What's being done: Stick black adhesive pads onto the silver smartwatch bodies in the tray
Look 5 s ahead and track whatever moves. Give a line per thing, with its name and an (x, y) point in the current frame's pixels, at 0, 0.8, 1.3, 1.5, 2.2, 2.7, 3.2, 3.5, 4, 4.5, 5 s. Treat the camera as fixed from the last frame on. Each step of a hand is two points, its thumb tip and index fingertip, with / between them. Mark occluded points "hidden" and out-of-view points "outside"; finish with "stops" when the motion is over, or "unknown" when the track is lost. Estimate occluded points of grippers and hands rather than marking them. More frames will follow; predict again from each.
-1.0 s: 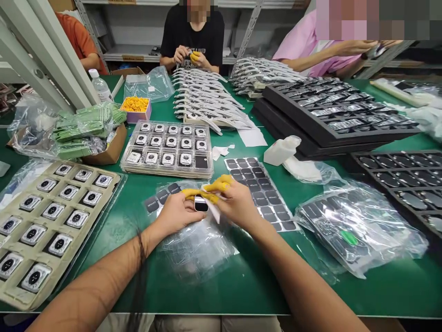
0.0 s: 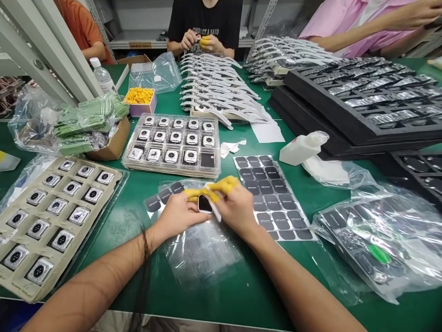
silver smartwatch body: (204, 203) (216, 249) (178, 182) (162, 177) (172, 186) (169, 179) (198, 200) (200, 203) (200, 203) (200, 202) (212, 152)
white wiping cloth: (215, 207) (234, 199) stops
black adhesive pad: hidden hidden hidden (182, 193) (178, 203) (202, 221) (207, 200) (201, 203) (201, 203) (200, 201) (212, 152)
left hand: (211, 221)/(210, 199) (208, 261)/(225, 248) (187, 208)/(185, 178) (169, 190)/(166, 171) (177, 201)/(178, 184) (175, 193)/(174, 176) (203, 214)/(201, 193) (202, 214)/(204, 193) (202, 213)/(203, 201) (206, 216)/(204, 194) (207, 223)/(204, 222)
right hand: (217, 194)/(215, 194) (184, 193)/(183, 185) unknown

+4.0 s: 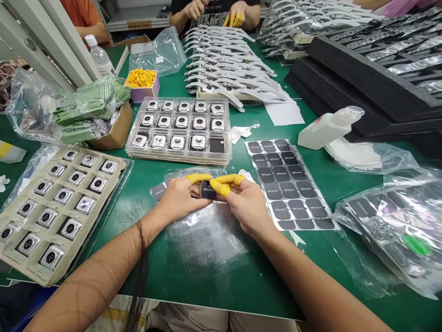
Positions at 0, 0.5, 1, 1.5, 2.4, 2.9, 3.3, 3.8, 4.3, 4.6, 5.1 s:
silver smartwatch body: (207, 190) (207, 189) (221, 134) (216, 147) stops
silver smartwatch body: (198, 142) (198, 142) (198, 142) (195, 142) (197, 172) (213, 183) (211, 190) (138, 140) (168, 171) stops
white wiping cloth: (246, 175) (246, 175) (246, 175) (249, 195) (232, 194) (235, 178) (212, 192) (238, 180) stops
black adhesive pad: (209, 190) (207, 188) (221, 134) (216, 147) stops
black adhesive pad: (170, 189) (170, 189) (170, 189) (170, 189) (170, 189) (170, 189) (170, 189) (170, 189) (170, 189) (171, 202) (173, 232)
left hand: (210, 201)/(211, 189) (214, 204)/(212, 181) (215, 210)/(212, 210) (191, 147)/(193, 143) (214, 188)/(205, 165) (221, 199)/(215, 176) (222, 202)/(218, 185) (155, 141)/(142, 134) (177, 179)/(174, 170) (177, 187)/(173, 178) (174, 184)/(174, 170)
right hand: (212, 184)/(214, 183) (210, 185)/(214, 174) (228, 128)/(226, 130) (252, 162)/(245, 161) (224, 186)/(225, 194) (237, 183)/(231, 179) (222, 184)/(216, 183) (172, 186)/(174, 174) (186, 185)/(178, 182) (184, 195)/(173, 201) (192, 221)/(183, 228)

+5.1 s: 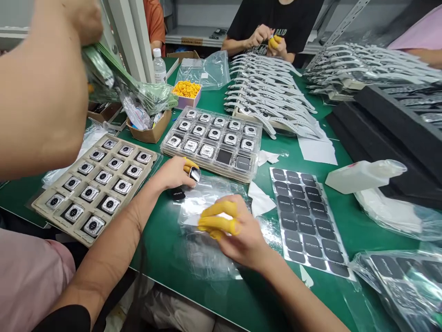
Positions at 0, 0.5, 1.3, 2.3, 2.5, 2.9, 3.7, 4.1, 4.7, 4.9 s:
silver smartwatch body: (194, 174) (232, 197) (234, 197) (223, 154) stops
silver smartwatch body: (207, 150) (207, 150) (207, 150) (207, 151) (210, 150) (238, 195) (235, 189) (238, 192) (201, 149) (195, 153)
white wiping cloth: (260, 200) (260, 200) (260, 200) hidden hidden hidden (251, 189) (252, 189) (262, 191) (262, 191)
black adhesive pad: (193, 221) (239, 198) (236, 197) (223, 154) stops
left hand: (196, 184)/(198, 172) (232, 209)/(234, 205) (236, 208)/(233, 208) (202, 154)/(204, 146) (206, 157)/(210, 154) (243, 211)/(234, 191) (241, 205)/(235, 184) (240, 210)/(239, 191) (210, 162)/(200, 143) (202, 165)/(194, 147)
right hand: (210, 218)/(202, 221) (247, 197)/(248, 195) (245, 195)/(250, 192) (232, 151)/(230, 148) (252, 175)/(246, 172) (240, 194)/(238, 188) (254, 197)/(248, 195) (242, 196)/(239, 193) (198, 195)/(201, 183) (181, 191)/(186, 185)

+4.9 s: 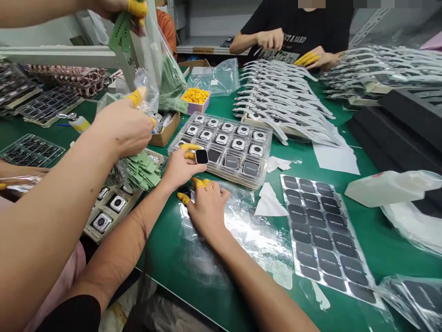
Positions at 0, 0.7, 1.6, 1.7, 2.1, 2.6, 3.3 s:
silver smartwatch body: (201, 157) (199, 183) (200, 178) (200, 179) (241, 201) (243, 205) (244, 205)
black adhesive pad: (184, 192) hidden (175, 211) (182, 234) (253, 204) (248, 205) (246, 205)
left hand: (207, 168)/(200, 151) (200, 193)/(200, 184) (198, 193)/(204, 178) (199, 191)/(203, 175) (244, 217)/(235, 208) (246, 219)/(246, 198) (244, 217)/(247, 198)
right hand: (186, 193)/(191, 188) (194, 196)/(190, 199) (191, 217)/(178, 220) (202, 230)/(191, 231) (268, 202)/(267, 201) (255, 204)/(257, 203) (258, 203)/(258, 203)

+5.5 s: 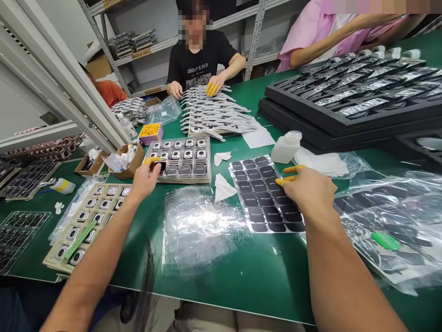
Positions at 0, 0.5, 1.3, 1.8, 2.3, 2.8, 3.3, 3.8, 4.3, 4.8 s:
silver smartwatch body: (156, 167) (185, 208) (176, 196) (174, 197) (169, 197) (181, 200) (195, 203) (197, 199) (198, 201) (196, 198)
white wiping cloth: (223, 189) (223, 189) (223, 189) (223, 189) (223, 189) (223, 189) (223, 189) (217, 181) (201, 192) (212, 182)
clear sheet of black pads: hidden (261, 186) (265, 190) (265, 188) (276, 163) (192, 227) (191, 231) stops
left hand: (161, 166)/(161, 164) (194, 219)/(193, 208) (186, 201)/(179, 194) (183, 203)/(176, 196) (179, 201)/(169, 192) unknown

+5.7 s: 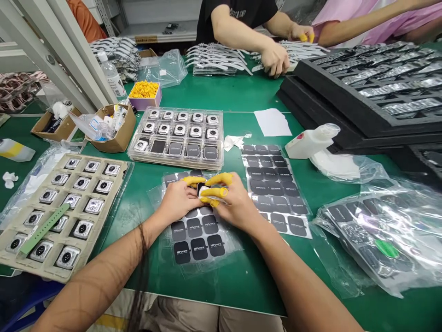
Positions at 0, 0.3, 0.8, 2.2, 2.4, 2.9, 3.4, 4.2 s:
silver smartwatch body: (202, 190) (202, 189) (203, 186) (202, 186) (195, 178) (211, 196) (210, 194) (215, 197)
white wiping cloth: (204, 193) (208, 197) (223, 182) stops
black adhesive pad: (215, 245) (215, 245) (215, 245) (215, 245) (215, 245) (209, 237) (202, 249) (219, 197)
left hand: (209, 203)/(205, 182) (209, 202)/(205, 182) (209, 201)/(203, 180) (208, 202)/(205, 181) (203, 189)/(195, 171) (221, 211)/(214, 189) (219, 210)/(214, 188) (221, 210)/(218, 193)
right hand: (207, 190)/(201, 189) (206, 188)/(202, 187) (222, 196)/(226, 183) (219, 245)/(214, 220) (219, 246)/(212, 222) (214, 236)/(212, 223) (225, 249)/(217, 256) (222, 194)/(224, 191)

